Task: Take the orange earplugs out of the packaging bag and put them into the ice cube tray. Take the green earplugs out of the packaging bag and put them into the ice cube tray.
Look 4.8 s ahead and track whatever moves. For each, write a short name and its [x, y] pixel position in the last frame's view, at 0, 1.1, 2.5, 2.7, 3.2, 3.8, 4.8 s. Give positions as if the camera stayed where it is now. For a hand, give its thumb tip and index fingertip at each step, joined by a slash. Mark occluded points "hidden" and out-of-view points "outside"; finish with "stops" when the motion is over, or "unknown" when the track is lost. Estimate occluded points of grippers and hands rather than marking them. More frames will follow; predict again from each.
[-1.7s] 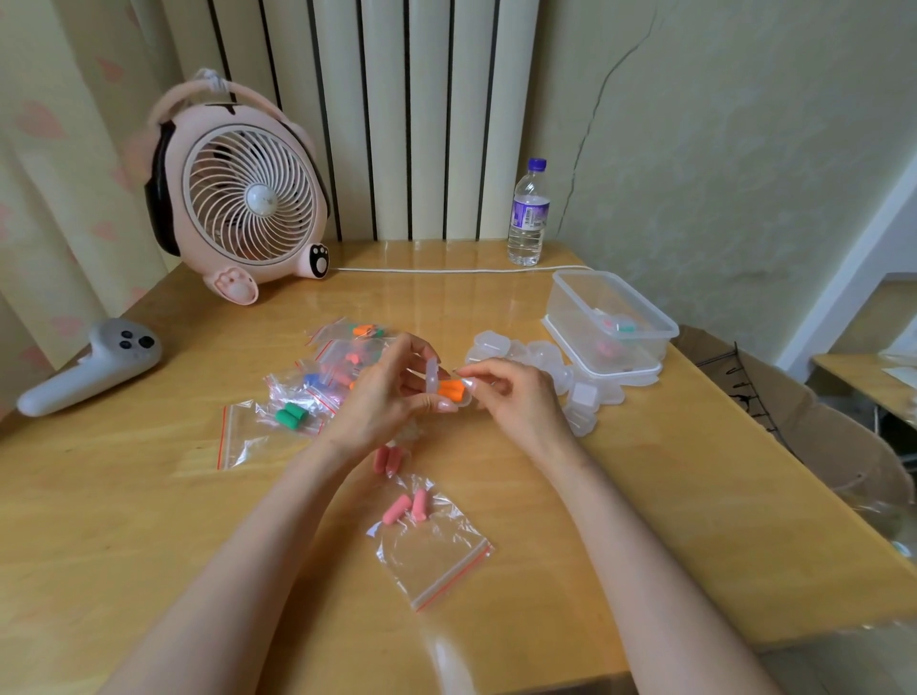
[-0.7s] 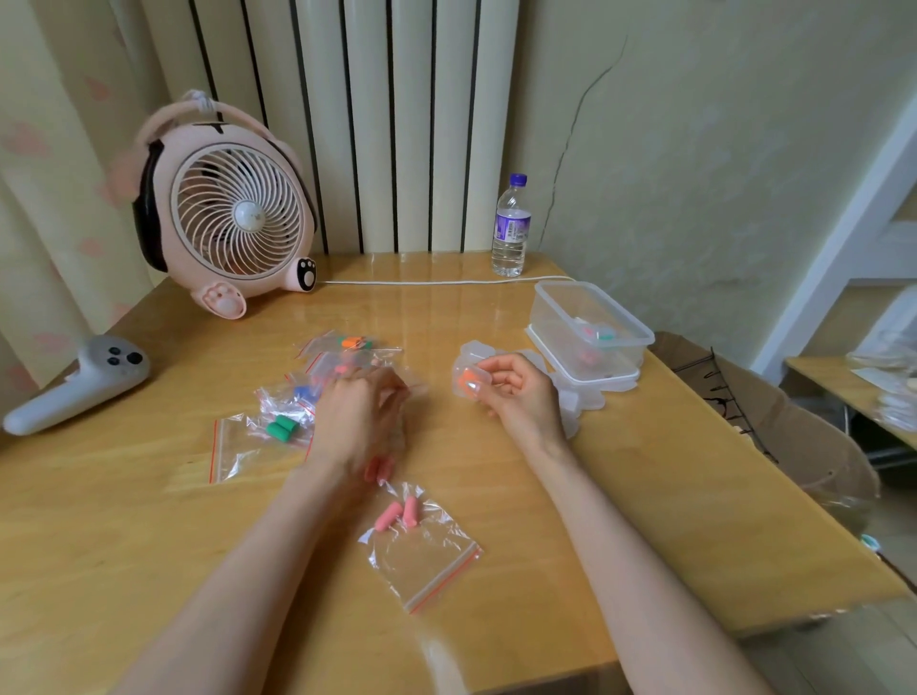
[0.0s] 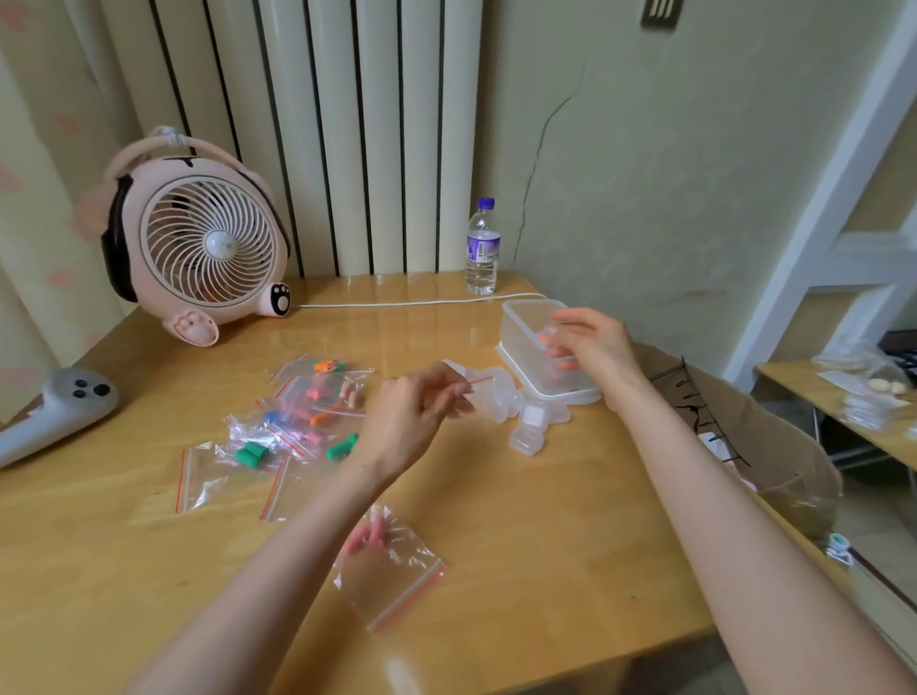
clear zip bag: [470, 400] outside hidden hidden hidden hidden hidden
clear zip bag: [330, 437] [330, 437] hidden [340, 442] [377, 418] [391, 467] [378, 468]
green foam earplug: [335, 451] [335, 451] hidden [344, 448] [374, 441] [389, 482] [380, 493]
green foam earplug: [351, 441] [351, 441] hidden [355, 441] [393, 437] [407, 467] [385, 473]
left hand: [466, 383]/[468, 399] [797, 625]/[800, 629] [366, 439]/[383, 428] [325, 437]/[318, 418] [360, 433]/[355, 382] [375, 419]/[383, 431] [379, 432]/[370, 428]
right hand: [550, 333]/[551, 320] outside [513, 410]/[484, 406] [440, 418]/[416, 421] [400, 395]/[411, 380] [390, 422]/[389, 404] [392, 419]/[398, 418]

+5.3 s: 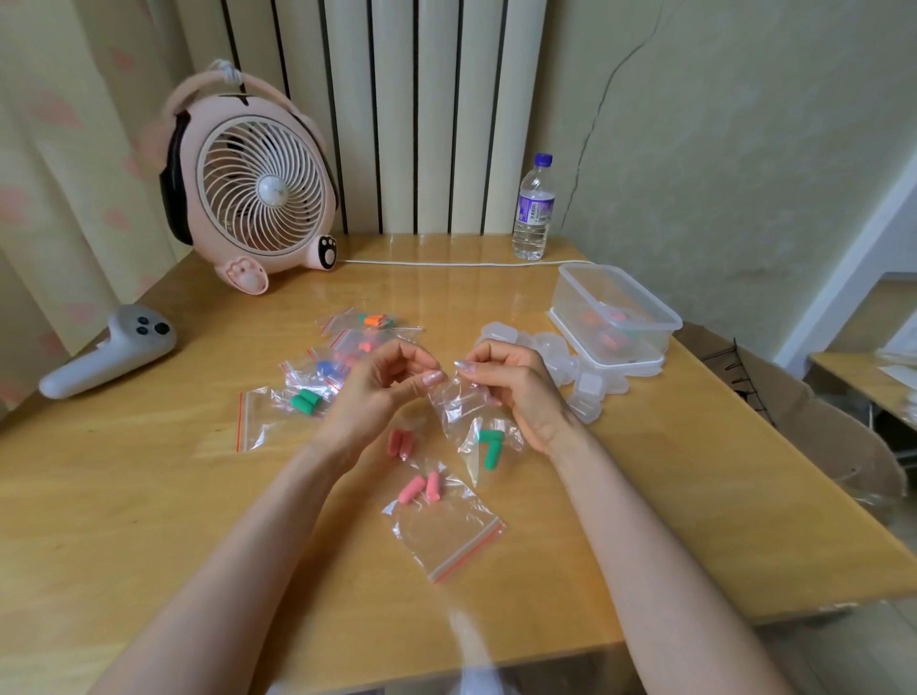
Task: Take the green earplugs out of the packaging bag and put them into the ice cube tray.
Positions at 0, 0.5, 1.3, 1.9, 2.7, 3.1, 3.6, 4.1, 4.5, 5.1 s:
clear zip bag: [474, 423] [441, 380] [448, 373] [449, 379] [425, 391] [406, 381] [398, 373] [389, 377] hidden hidden
green foam earplug: [493, 454] [464, 391] [445, 393] [431, 441] stops
green foam earplug: [490, 436] [473, 391] [465, 386] [469, 396] [435, 374] [422, 402] [410, 423] stops
small clear plastic case: [489, 368] [489, 368] [489, 368] [489, 368] [489, 368] [489, 368] [489, 368] [485, 367] [468, 372] [427, 369]
left hand: [438, 376]/[433, 375] [400, 363]/[401, 382] [405, 376]/[402, 410] [457, 405]/[452, 408] [418, 353]/[423, 353] [412, 353]/[395, 367] [395, 343]/[384, 358] [397, 350]/[362, 323] [448, 393]/[447, 368] [462, 394]/[421, 360]
right hand: [457, 374]/[467, 376] [467, 359]/[465, 359] [485, 354]/[488, 336] [473, 352]/[478, 336] [455, 401]/[459, 396] [442, 387]/[441, 376] [486, 371]/[480, 362] [481, 388]/[480, 352] [463, 368]/[460, 352] [439, 367]/[434, 355]

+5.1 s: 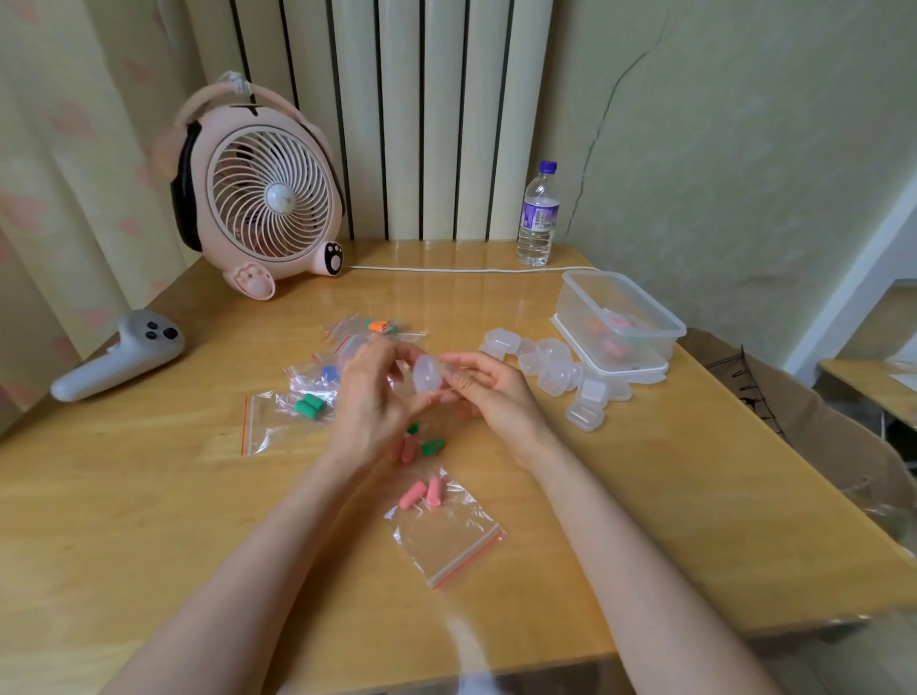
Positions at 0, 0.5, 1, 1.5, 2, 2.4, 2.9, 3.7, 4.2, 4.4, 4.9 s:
clear zip bag: hidden hidden [401, 394] hidden hidden hidden [400, 382] [509, 372] [607, 444] [721, 525] outside
green foam earplug: [433, 447] [433, 447] [427, 449] [446, 382] [446, 403] [446, 393] [451, 393] [616, 319] hidden hidden hidden
green foam earplug: [413, 428] [409, 418] [432, 435] [456, 375] [447, 396] [447, 388] [454, 386] [616, 313] hidden hidden hidden
small clear plastic case: [428, 375] [405, 361] [402, 358] [436, 392] [442, 396] [447, 391] [456, 387] [620, 315] hidden hidden hidden
left hand: [463, 400]/[423, 366] [421, 376]/[387, 353] [417, 368]/[379, 347] [453, 413]/[422, 375] [457, 418]/[432, 375] [462, 409]/[444, 372] [401, 394]/[398, 390] [494, 369]/[495, 362] [608, 385]/[608, 399] [715, 451]/[699, 440] [832, 627]/[881, 630]
right hand: [441, 373]/[436, 361] [417, 425]/[404, 413] [433, 446]/[424, 429] [453, 388]/[451, 370] [455, 387]/[446, 372] [446, 393]/[446, 367] [459, 386]/[456, 372] [637, 302]/[641, 293] [635, 417]/[637, 412] [757, 500]/[749, 490] outside

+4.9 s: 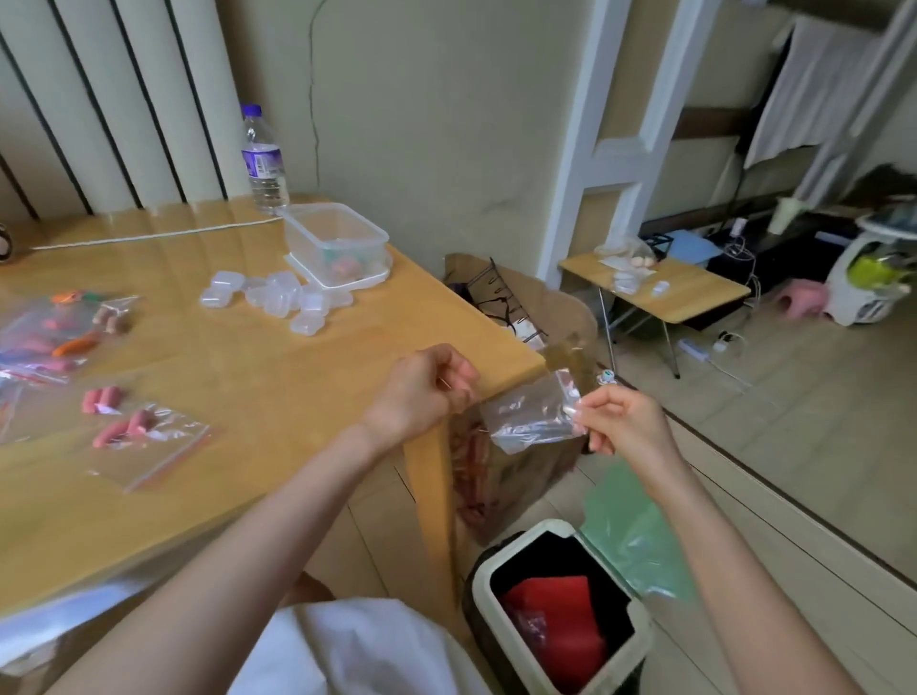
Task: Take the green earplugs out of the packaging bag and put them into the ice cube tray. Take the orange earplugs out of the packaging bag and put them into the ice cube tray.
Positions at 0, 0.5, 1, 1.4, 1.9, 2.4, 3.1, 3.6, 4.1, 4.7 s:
clear zip bag: [533, 411] [588, 593] hidden hidden hidden hidden hidden hidden hidden hidden
clear zip bag: [60, 344] [60, 344] [60, 344] [60, 344] [59, 341] [127, 303] [121, 352] [119, 359] [132, 350] [156, 355]
orange foam earplug: [64, 350] [64, 350] [64, 350] [64, 350] [67, 346] [137, 308] [131, 356] [120, 369] [132, 364] [166, 367]
orange foam earplug: [85, 344] [85, 344] [85, 344] [85, 344] [87, 338] [167, 313] [149, 373] [135, 383] [143, 377] [181, 390]
left hand: [459, 398]/[475, 384] [522, 421]/[534, 417] [456, 361]/[465, 354] [298, 329]/[291, 324] [80, 368]/[35, 356] [84, 311]/[82, 324] [122, 314]/[125, 325] [133, 323]/[81, 339] [137, 328]/[108, 316] [128, 312]/[112, 318]
right hand: [574, 417]/[576, 418] [596, 569]/[601, 569] [577, 330]/[569, 319] [358, 288]/[342, 284] [195, 315]/[174, 315] [126, 337]/[106, 297] [147, 311]/[140, 296] [148, 327]/[135, 314] [147, 310]/[153, 305] [144, 299]/[152, 301]

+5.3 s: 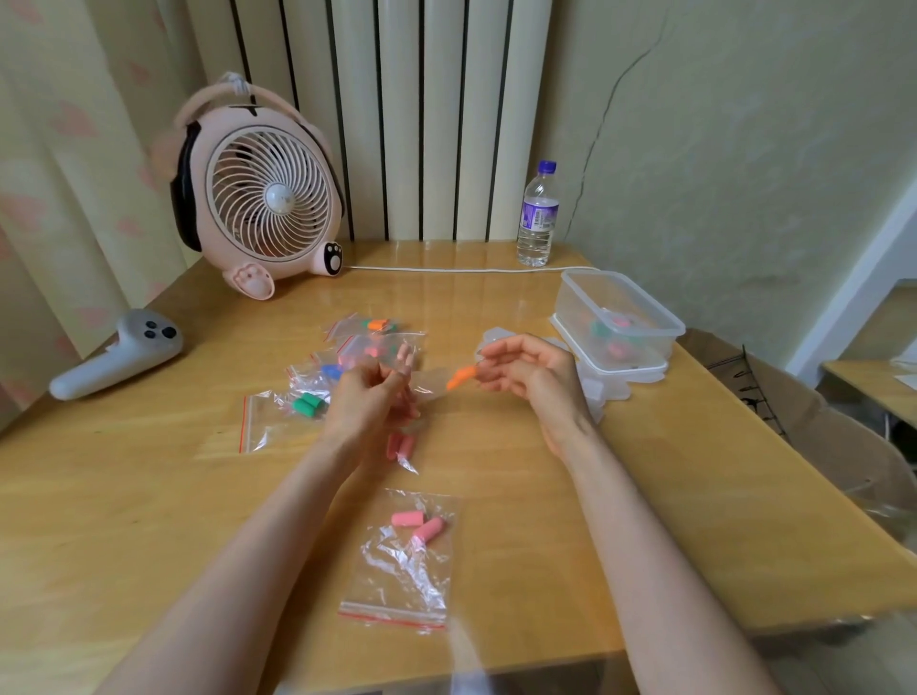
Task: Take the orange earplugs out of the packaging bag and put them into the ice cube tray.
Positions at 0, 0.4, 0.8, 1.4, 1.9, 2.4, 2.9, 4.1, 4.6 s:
clear zip bag: [441, 378] [451, 371] [408, 340] [389, 354] [358, 361] hidden hidden hidden hidden
orange foam earplug: [456, 381] [437, 421] [437, 421] [437, 421] [437, 421] [437, 421] [437, 421] [437, 424] [443, 356]
orange foam earplug: [468, 373] [439, 381] [411, 389] [411, 389] [411, 389] [411, 389] [411, 389] [429, 412] [442, 349]
small clear plastic case: [499, 337] [499, 337] [499, 337] [499, 337] [498, 338] [428, 364] [426, 372] [393, 357] [423, 373]
left hand: [408, 364]/[401, 390] [411, 381]/[406, 411] [373, 343]/[376, 363] [382, 380]/[399, 367] [367, 381]/[355, 360] [446, 386]/[428, 346] [445, 388]/[425, 363] [404, 353]/[368, 343] [431, 384]/[402, 361]
right hand: [507, 378]/[484, 357] [487, 355]/[490, 338] [510, 354]/[506, 346] [507, 370]/[498, 353] [506, 354]/[486, 334] [424, 376]/[423, 336] [424, 376]/[423, 341] [432, 416]/[429, 408] [441, 362]/[445, 348]

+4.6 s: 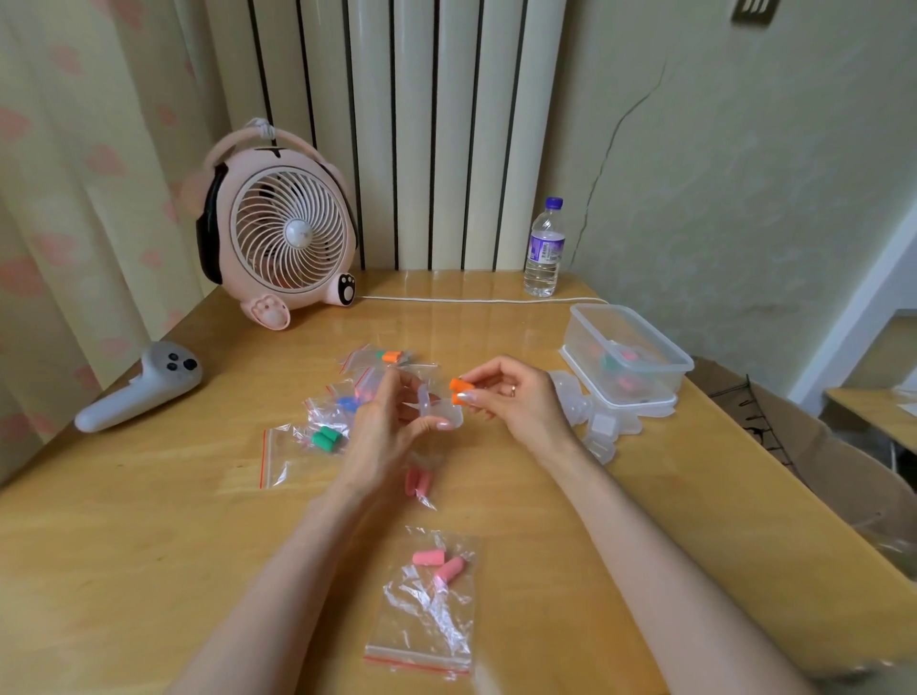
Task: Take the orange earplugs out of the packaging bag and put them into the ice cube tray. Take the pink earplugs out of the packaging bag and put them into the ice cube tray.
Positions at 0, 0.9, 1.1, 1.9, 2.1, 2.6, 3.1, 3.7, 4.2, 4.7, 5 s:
clear zip bag: hidden hidden hidden [425, 397] [513, 410] [649, 455] outside outside hidden hidden hidden
orange foam earplug: [460, 393] [446, 420] [454, 415] [589, 381] [640, 335] [631, 349] stops
orange foam earplug: [460, 385] [445, 412] [454, 409] [589, 375] [640, 329] [631, 344] stops
small clear plastic case: [440, 408] [443, 409] [455, 410] [591, 378] [640, 332] [631, 347] stops
left hand: [449, 420]/[421, 397] [471, 435]/[438, 399] [481, 432]/[449, 387] [442, 403]/[436, 408] [497, 394]/[480, 396] [596, 432]/[596, 407] [824, 569]/[843, 584] outside outside [662, 510]/[659, 498] [465, 462]/[453, 433]
right hand: [459, 398]/[463, 385] [442, 397]/[444, 390] [450, 416]/[456, 390] [585, 381]/[603, 371] [643, 339]/[652, 326] [645, 435]/[640, 424] outside outside outside [744, 479]/[728, 467] [558, 445]/[546, 441]

